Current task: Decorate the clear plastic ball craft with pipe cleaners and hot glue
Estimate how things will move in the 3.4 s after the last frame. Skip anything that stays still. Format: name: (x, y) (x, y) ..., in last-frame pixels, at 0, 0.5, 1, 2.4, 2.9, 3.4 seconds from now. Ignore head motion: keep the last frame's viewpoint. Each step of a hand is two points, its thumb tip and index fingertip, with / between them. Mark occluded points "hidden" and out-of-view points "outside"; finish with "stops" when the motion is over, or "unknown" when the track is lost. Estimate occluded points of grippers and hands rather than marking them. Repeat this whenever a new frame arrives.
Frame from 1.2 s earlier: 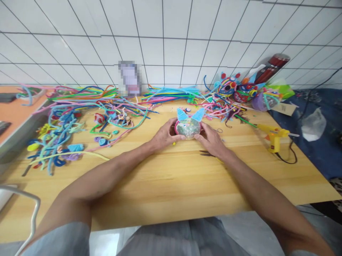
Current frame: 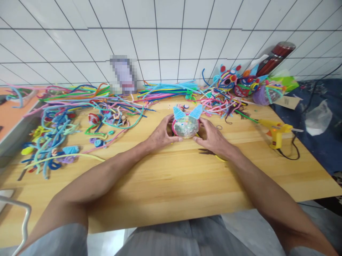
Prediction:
right hand: (193, 138)/(194, 117) (192, 139)/(193, 119) (190, 138)/(192, 119) (171, 175)/(172, 175) (163, 186)/(158, 187) (164, 178)/(151, 176)

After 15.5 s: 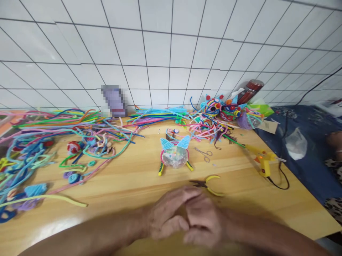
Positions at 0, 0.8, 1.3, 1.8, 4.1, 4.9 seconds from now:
light blue pipe cleaner: hidden hidden (218, 102) (256, 89) hidden (222, 176)
left hand: (188, 234)/(200, 195) (194, 223)/(198, 219) (195, 223)/(198, 220) (195, 224)/(197, 221) (198, 224)/(197, 221) (194, 217)/(196, 220)
right hand: (185, 235)/(183, 235) (198, 108)/(198, 108) (219, 96)/(218, 94) (258, 80)/(260, 73) unknown

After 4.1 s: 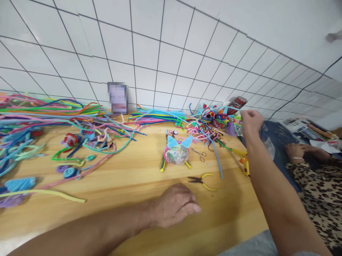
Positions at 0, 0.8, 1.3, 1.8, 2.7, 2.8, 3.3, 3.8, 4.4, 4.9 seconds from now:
light blue pipe cleaner: hidden (216, 173) (187, 210) (195, 216) (199, 211) (199, 214) (202, 204) (200, 204) (194, 211) (192, 210)
left hand: (201, 210)/(196, 211) (198, 204)/(196, 210) (195, 190)/(192, 185) (204, 188)/(193, 195) (222, 194)/(209, 203) (223, 195)/(209, 204) (215, 187)/(206, 192) (215, 185)/(207, 184) (210, 184)/(209, 179) (205, 184)/(206, 189)

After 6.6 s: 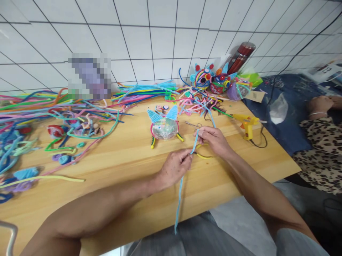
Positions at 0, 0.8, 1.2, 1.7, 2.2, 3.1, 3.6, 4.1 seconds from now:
light blue pipe cleaner: (182, 179) (182, 180) (183, 181) (182, 179) (181, 178) (191, 172) (194, 169) (190, 167)
left hand: (191, 157)/(193, 164) (191, 158)/(195, 164) (190, 157)/(193, 164) (191, 156)/(196, 162) (192, 156)/(196, 159) (202, 158)/(205, 160) (205, 163)/(208, 161) (202, 156)/(207, 160)
right hand: (196, 132)/(195, 138) (198, 132)/(194, 135) (203, 125)/(198, 131) (199, 130)/(200, 137) (194, 135)/(196, 144) (198, 129)/(202, 137) (200, 123)/(203, 133) (198, 121)/(203, 132)

